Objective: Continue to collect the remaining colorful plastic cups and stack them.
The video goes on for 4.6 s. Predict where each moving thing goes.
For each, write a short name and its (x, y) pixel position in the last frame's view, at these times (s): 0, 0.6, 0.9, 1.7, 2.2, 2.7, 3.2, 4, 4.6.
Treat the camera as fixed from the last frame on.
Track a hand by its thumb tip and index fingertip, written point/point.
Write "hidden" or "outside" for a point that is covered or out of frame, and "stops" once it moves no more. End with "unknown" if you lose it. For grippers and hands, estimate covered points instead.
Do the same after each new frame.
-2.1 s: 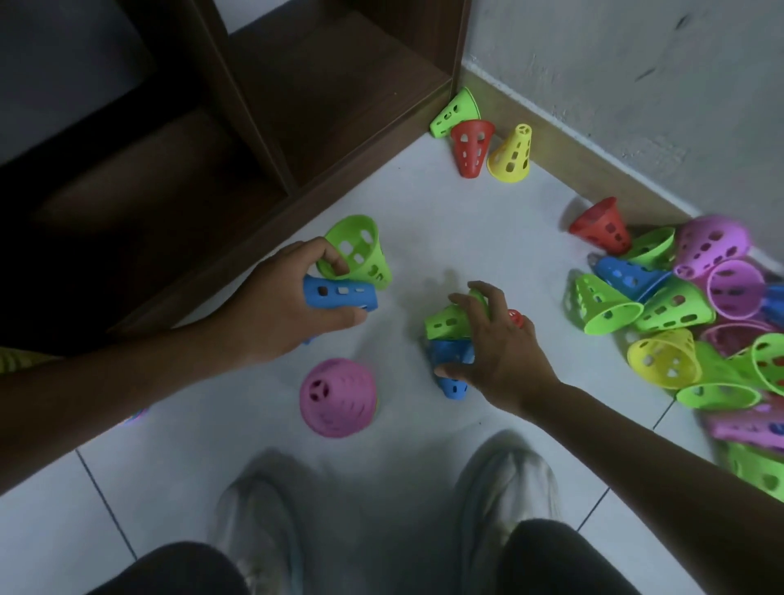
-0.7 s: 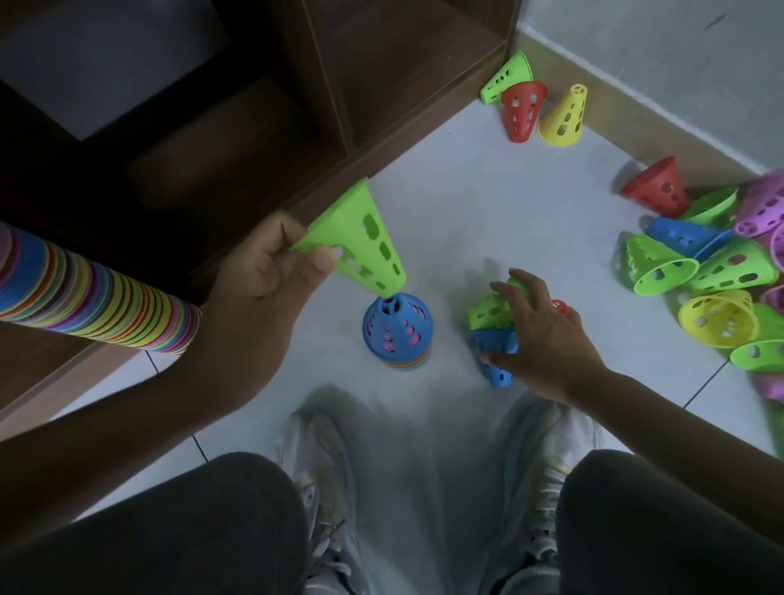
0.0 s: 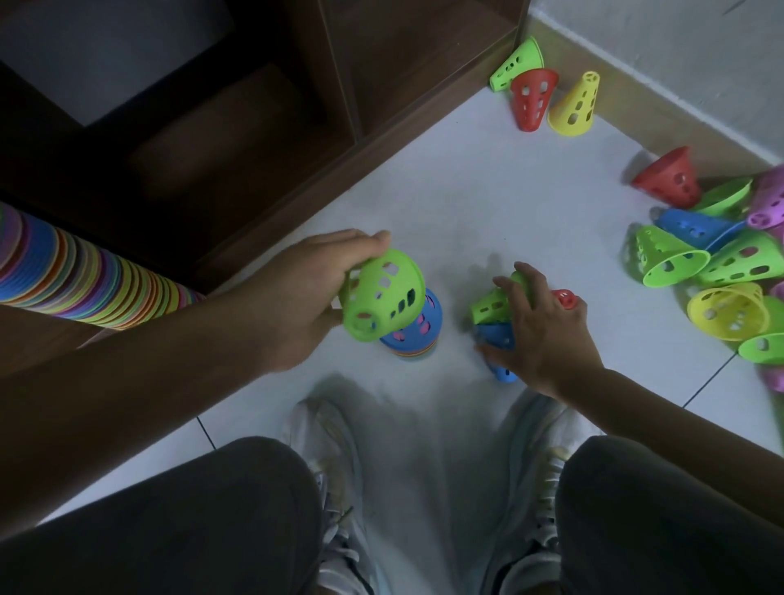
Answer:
green perforated plastic cup: (383, 294) (394, 309) (394, 309) (394, 309) (394, 309) (394, 309) (394, 309) hidden hidden
blue perforated plastic cup: (496, 346) (504, 348) (507, 329) hidden hidden (400, 215) (305, 215) (280, 240) (340, 251)
green perforated plastic cup: (496, 304) (501, 306) (512, 284) hidden hidden (474, 200) (441, 225) (365, 316) (412, 309)
red perforated plastic cup: (564, 299) (567, 301) (583, 300) hidden hidden (450, 296) (438, 293) (421, 339) hidden
left hand: (394, 236)/(392, 262) (381, 258)/(379, 258) (389, 262)/(389, 257) (463, 304)/(434, 204) unknown
right hand: (474, 343)/(500, 280) (483, 343)/(502, 286) (482, 317)/(517, 261) unknown

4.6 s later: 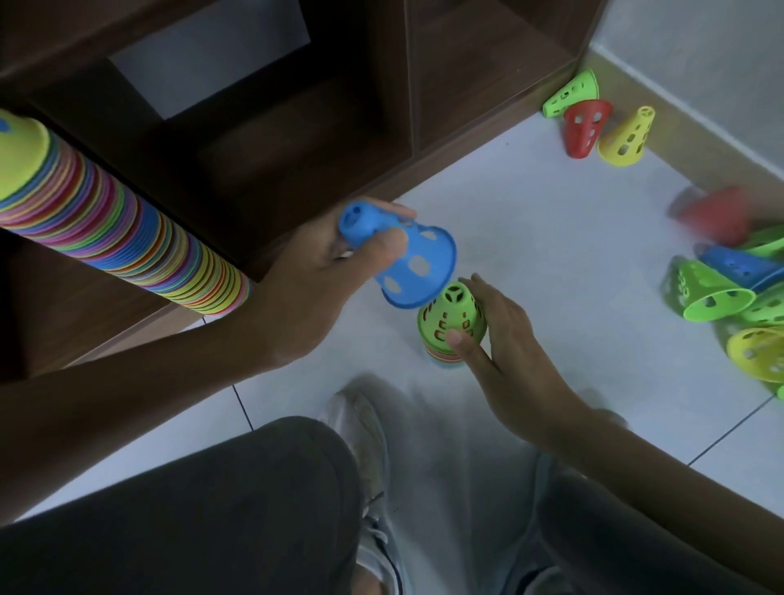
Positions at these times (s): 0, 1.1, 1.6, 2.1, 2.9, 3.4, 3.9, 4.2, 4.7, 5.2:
blue perforated plastic cup: (402, 255) (452, 322) (452, 322) (452, 322) (452, 322) (452, 322) (452, 322) (452, 322) hidden hidden
green perforated plastic cup: (572, 93) (572, 93) (572, 93) (594, 103) (557, 70) (505, 25) (349, 153) (290, 156) (326, 230) (360, 267)
red perforated plastic cup: (584, 126) (584, 126) (584, 126) (584, 132) (597, 114) outside (477, 93) (409, 105) (427, 205) (474, 242)
yellow perforated plastic cup: (627, 137) (627, 137) (627, 137) (625, 134) (636, 130) (686, 71) (565, 201) (467, 288) (436, 336) (436, 336)
left hand: (394, 237)/(408, 217) (557, 140)/(556, 140) (584, 99)/(589, 76) (597, 125)/(605, 100) (593, 108)/(580, 95) outside (431, 87)/(399, 115) (367, 93)/(356, 111) (400, 201)/(375, 209) (442, 249)/(397, 243)
right hand: (452, 331)/(462, 280) (626, 239)/(639, 204) (637, 149)/(659, 110) (626, 135)/(634, 101) (641, 131)/(650, 102) (698, 68)/(704, 13) (576, 194)/(585, 131) (477, 284)/(490, 235) (449, 331)/(480, 252) (534, 274)/(516, 271)

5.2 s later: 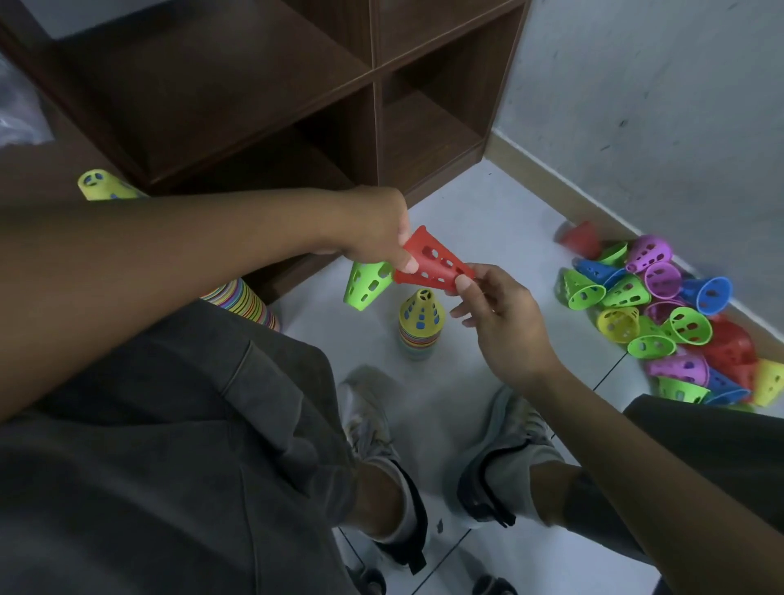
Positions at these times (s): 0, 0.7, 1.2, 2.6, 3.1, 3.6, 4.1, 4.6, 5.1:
green perforated plastic cup: (368, 282) (370, 265) (440, 256) (429, 320) stops
red perforated plastic cup: (434, 263) (425, 310) (425, 310) hidden hidden hidden hidden hidden hidden
pink perforated plastic cup: (680, 368) (680, 368) (680, 368) (680, 368) (680, 368) (680, 368) (666, 369) (652, 369) (655, 366)
left hand: (420, 266)/(396, 265) (398, 247)/(393, 242) (429, 245)/(432, 240) (625, 300)/(617, 276) (648, 330)/(651, 307) (630, 323)/(653, 289) (621, 325)/(647, 295) (628, 324)/(647, 291) (612, 304)/(608, 292)
right hand: (464, 275)/(456, 276) (448, 289)/(447, 275) (455, 270)/(444, 267) (609, 347)/(613, 338) (675, 364)/(715, 353) (660, 350)/(713, 322) (647, 348)/(696, 321) (670, 346)/(688, 340) (670, 347)/(684, 342)

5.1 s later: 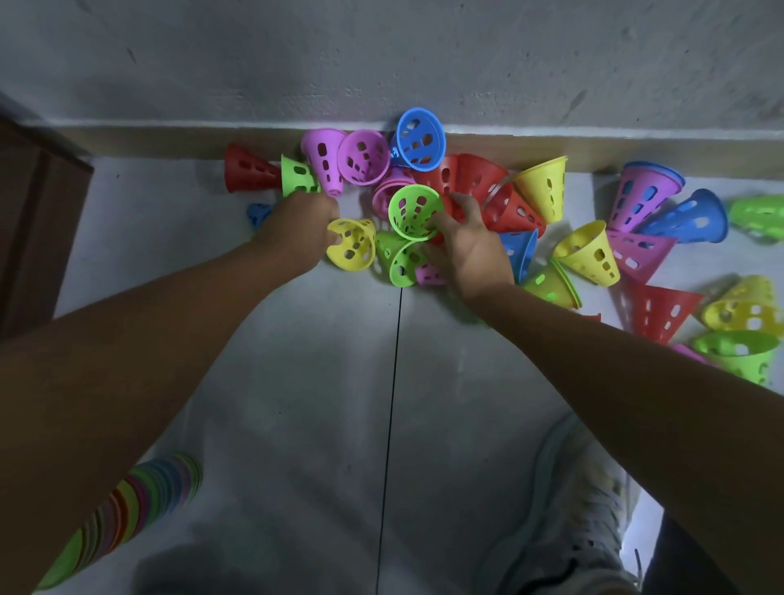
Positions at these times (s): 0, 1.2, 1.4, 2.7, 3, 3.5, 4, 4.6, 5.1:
yellow perforated plastic cup: (352, 243) outside outside outside outside outside outside outside outside
green perforated plastic cup: (402, 259) (188, 227) outside outside outside outside outside outside outside
green perforated plastic cup: (415, 212) (186, 114) outside hidden outside outside outside hidden outside
pink perforated plastic cup: (430, 274) (284, 276) (106, 324) outside outside outside outside outside outside
green perforated plastic cup: hidden (400, 321) (351, 380) outside outside outside outside outside outside
red perforated plastic cup: (443, 184) (271, 147) outside hidden hidden hidden hidden hidden hidden
left hand: (338, 241)/(323, 231) outside unknown
right hand: (424, 244)/(437, 220) (242, 207)/(245, 162) outside outside outside outside outside outside outside

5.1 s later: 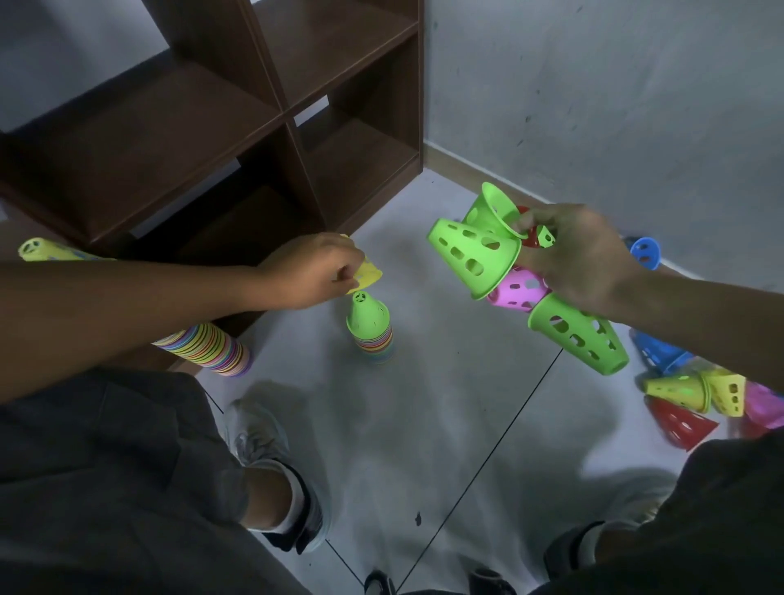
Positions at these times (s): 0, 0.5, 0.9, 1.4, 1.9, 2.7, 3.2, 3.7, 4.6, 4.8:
yellow perforated plastic cup: (361, 272) (372, 308) (369, 316) (369, 316) (369, 316) (369, 316) hidden hidden hidden hidden
green perforated plastic cup: (475, 255) (478, 251) (467, 266) (450, 275) (431, 257) (363, 285) (364, 325) stops
green perforated plastic cup: (495, 212) (495, 206) (482, 220) (463, 227) (457, 216) (423, 388) stops
pink perforated plastic cup: (518, 288) (519, 286) (511, 297) (498, 304) (492, 295) (499, 306) (497, 298) (484, 233) (496, 283) (489, 271)
green perforated plastic cup: (578, 332) (578, 328) (575, 337) (565, 342) (561, 334) (567, 348) (558, 343) (508, 298) (452, 285) (465, 280)
red perforated plastic cup: (528, 227) (530, 222) (520, 231) (502, 229) (503, 228) (460, 297) stops
left hand: (354, 284)/(335, 277) (370, 339)/(355, 330) (429, 315)/(416, 290) (426, 260)/(433, 264) (406, 241)/(419, 251) (365, 278)/(343, 274) (370, 294)/(357, 263) (512, 319)/(499, 327) (458, 305)/(445, 292) (473, 307)/(451, 296)
right hand: (496, 248)/(506, 239) (492, 242)/(508, 238) (485, 259)/(498, 248) (465, 268)/(476, 251) (458, 257)/(469, 235) (482, 256)/(492, 265) (484, 244)/(493, 261) (492, 194)/(493, 212) (471, 203)/(462, 235) (493, 162)/(444, 220)

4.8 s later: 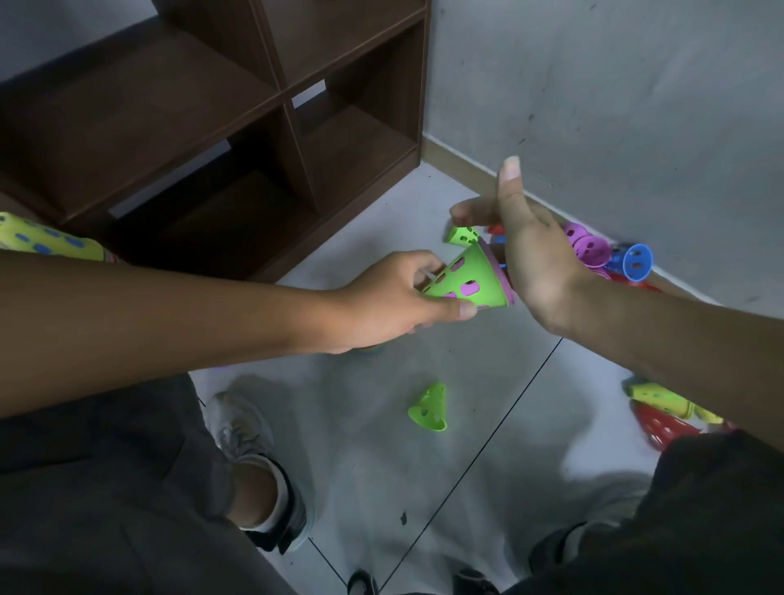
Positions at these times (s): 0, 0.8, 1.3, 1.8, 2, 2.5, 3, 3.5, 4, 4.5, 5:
green perforated plastic cup: (429, 409) (429, 409) (429, 409) (429, 409) (429, 409) (429, 409) (441, 356) (478, 295) (352, 251) (362, 306) hidden
pink perforated plastic cup: (496, 272) (403, 295) (362, 306) hidden hidden hidden hidden hidden hidden hidden hidden
green perforated plastic cup: (468, 280) (385, 292) (353, 294) (362, 310) (362, 310) (362, 310) (362, 310) (362, 310) (362, 310) hidden hidden
red perforated plastic cup: (462, 297) (462, 297) (462, 297) (462, 297) (462, 297) (462, 297) (463, 287) (466, 285) (452, 277) (416, 233) (370, 310)
left hand: (479, 309)/(454, 296) (394, 323)/(396, 279) (349, 316)/(359, 269) (377, 310)/(380, 277) (403, 340)/(399, 308) (453, 401)/(448, 380) (428, 408)/(427, 391) (466, 362)/(469, 328) (363, 297)/(358, 243) (348, 294)/(342, 258) (311, 276)/(305, 259)
right hand: (509, 158)/(452, 217) (493, 210)/(466, 240) (502, 284)/(489, 301) (495, 307)/(495, 305) (477, 296)/(478, 276) (455, 314)/(450, 272) (455, 330)/(450, 292) (456, 326)/(452, 289) (441, 301)/(439, 268) (412, 258)/(410, 213) (365, 329)/(346, 286)

